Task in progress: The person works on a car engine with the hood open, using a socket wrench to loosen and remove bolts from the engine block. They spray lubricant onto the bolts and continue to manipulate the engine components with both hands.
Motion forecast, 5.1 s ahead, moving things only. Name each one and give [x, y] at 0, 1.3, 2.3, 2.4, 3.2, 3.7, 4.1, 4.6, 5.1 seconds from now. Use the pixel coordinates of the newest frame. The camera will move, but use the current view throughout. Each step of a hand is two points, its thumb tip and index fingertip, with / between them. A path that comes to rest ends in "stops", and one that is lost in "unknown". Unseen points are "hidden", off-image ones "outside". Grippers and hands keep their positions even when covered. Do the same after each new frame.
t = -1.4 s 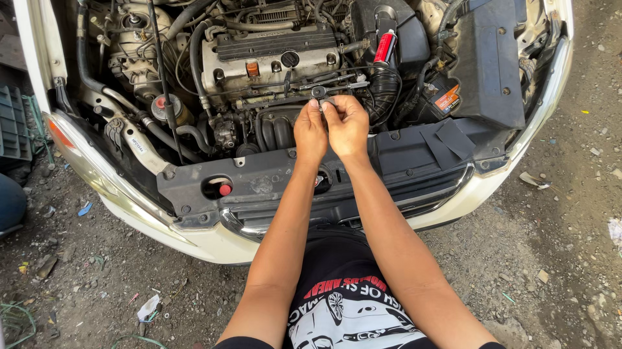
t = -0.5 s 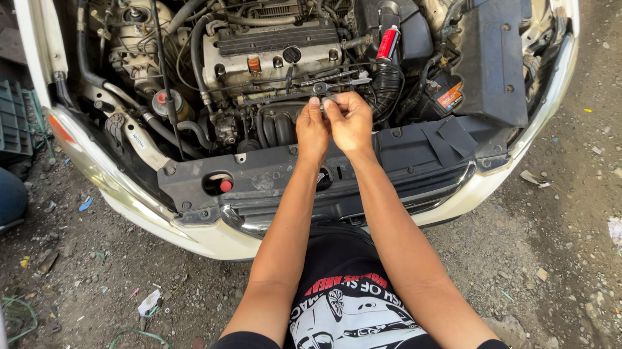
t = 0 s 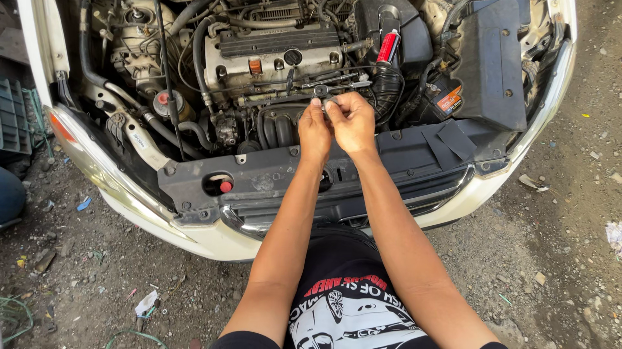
small folded gray sandpaper piece: [331, 101] [330, 100] [353, 87] [352, 95] [334, 108] [334, 108] [332, 100] stops
left hand: [315, 100]/[332, 110] [315, 101]/[331, 108] [318, 95]/[327, 116] [316, 95]/[326, 115] [315, 102]/[324, 112] [316, 103]/[322, 118] [312, 98]/[324, 112] [319, 101]/[327, 116] [316, 103]/[325, 117]
right hand: [329, 103]/[331, 104] [327, 100]/[330, 102] [352, 88]/[354, 85] [351, 94]/[355, 82] [324, 120]/[328, 102] [336, 108]/[331, 97] [332, 105]/[337, 92] [333, 97]/[333, 98] [331, 101]/[332, 101]

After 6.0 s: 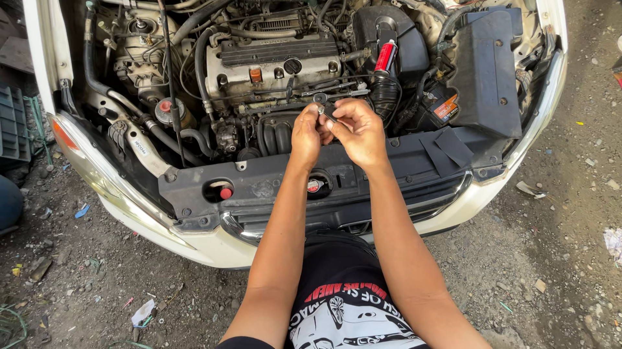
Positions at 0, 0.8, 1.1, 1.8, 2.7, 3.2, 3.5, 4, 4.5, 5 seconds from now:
small folded gray sandpaper piece: [329, 115] [342, 106] [339, 102] [335, 106] [341, 104] [348, 103] [342, 107] [339, 105] [340, 101] [334, 102]
right hand: [330, 123]/[336, 115] [338, 112]/[337, 108] [338, 105]/[338, 104] [334, 109]/[333, 112] [338, 107]/[338, 111] [345, 107]/[355, 92] [338, 112]/[345, 97] [336, 110]/[336, 106] [338, 107]/[337, 103] [332, 107]/[329, 105]

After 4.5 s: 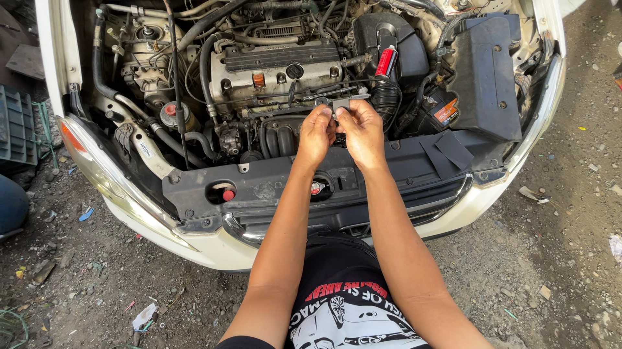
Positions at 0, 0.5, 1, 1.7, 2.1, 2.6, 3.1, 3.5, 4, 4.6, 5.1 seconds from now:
small metal spark plug: [333, 115] [328, 113] [318, 115] [316, 117] [317, 115] hidden hidden hidden hidden hidden hidden
small folded gray sandpaper piece: [341, 105] [335, 105] [324, 105] [322, 107] [322, 104] [311, 108] [295, 110] [303, 107] stops
left hand: [327, 108]/[329, 124] [321, 108]/[324, 122] [310, 109]/[318, 123] [309, 112]/[319, 121] [310, 111]/[321, 119] [301, 113]/[312, 122] [281, 116]/[293, 123] [291, 116]/[303, 123] [293, 116]/[305, 122] [292, 115]/[305, 123] [293, 112]/[305, 113]
right hand: [339, 110]/[338, 107] [333, 110]/[330, 108] [321, 108]/[320, 109] [320, 112]/[318, 112] [319, 109]/[319, 110] [308, 110]/[308, 111] [291, 112]/[293, 115] [299, 110]/[298, 113] [302, 110]/[300, 113] [301, 111]/[301, 114] [300, 106]/[300, 110]

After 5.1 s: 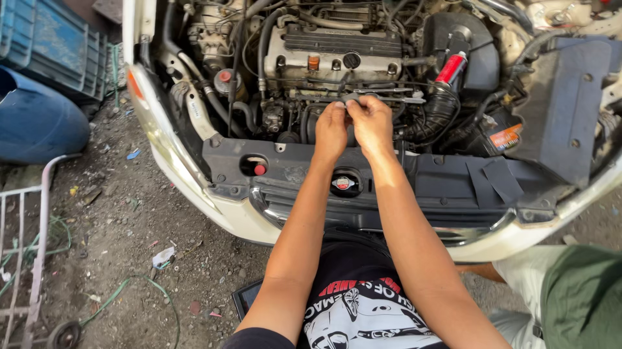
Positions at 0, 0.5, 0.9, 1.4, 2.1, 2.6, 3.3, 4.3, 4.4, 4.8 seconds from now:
small folded gray sandpaper piece: [351, 99] [350, 100] [353, 99] [353, 102] [356, 105] [368, 108] [376, 105] stops
left hand: [338, 103]/[351, 107] [338, 104]/[350, 111] [340, 105]/[351, 113] [341, 105]/[353, 112] [343, 108]/[355, 117] [355, 109]/[366, 114] [365, 104]/[377, 113] [365, 103]/[375, 120] [363, 104]/[373, 119] [360, 107]/[370, 122]
right hand: [347, 99]/[346, 103] [347, 101]/[345, 103] [349, 101]/[347, 103] [350, 103]/[347, 105] [353, 106]/[352, 107] [365, 106]/[363, 108] [374, 106]/[372, 106] [374, 108]/[372, 109] stops

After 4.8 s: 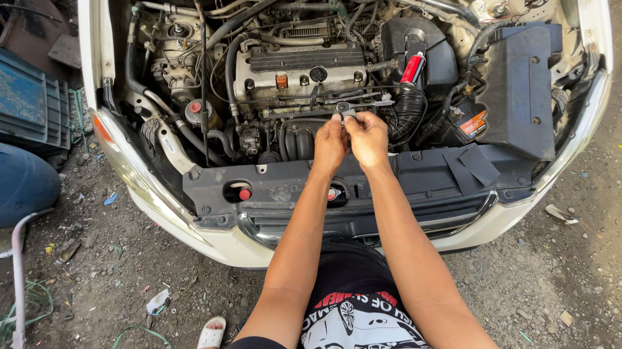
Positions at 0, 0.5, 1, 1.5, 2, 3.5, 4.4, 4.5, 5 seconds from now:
left hand: [335, 116]/[346, 128] [334, 115]/[344, 130] [340, 113]/[348, 131] [340, 112]/[349, 129] [342, 112]/[351, 128] [338, 112]/[349, 128] [337, 103]/[343, 129] [338, 103]/[346, 127] [340, 108]/[350, 129]
right hand: [345, 117]/[343, 119] [345, 117]/[344, 120] [350, 117]/[349, 121] [350, 116]/[349, 118] [352, 115]/[350, 118] [351, 116]/[349, 120] [354, 118]/[351, 121] [354, 119]/[352, 121] [358, 116]/[357, 118]

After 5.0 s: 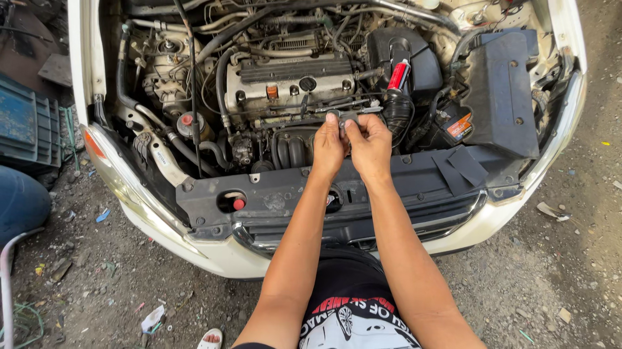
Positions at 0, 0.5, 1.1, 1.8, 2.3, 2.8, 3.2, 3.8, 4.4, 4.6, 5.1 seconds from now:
small metal spark plug: [341, 126] [340, 127] [347, 128] [346, 129] [347, 130] [347, 126] [349, 127] [351, 129] stops
small folded gray sandpaper piece: [349, 118] [349, 120] [354, 124] [354, 123] [354, 124] [368, 122] [363, 124] [357, 129] stops
left hand: [330, 115]/[340, 135] [336, 121]/[346, 135] [340, 122]/[348, 131] [342, 124]/[354, 136] [341, 128]/[353, 134] [338, 119]/[348, 137] [341, 119]/[348, 138] [346, 122]/[353, 139] [347, 125]/[357, 140] [347, 125]/[358, 140] [345, 126]/[353, 142]
right hand: [348, 122]/[347, 124] [349, 123]/[347, 126] [351, 126]/[352, 129] [353, 125]/[352, 128] [353, 127]/[351, 130] [370, 124]/[372, 121] [360, 126]/[357, 126] [359, 124]/[361, 126] [357, 126]/[357, 131] stops

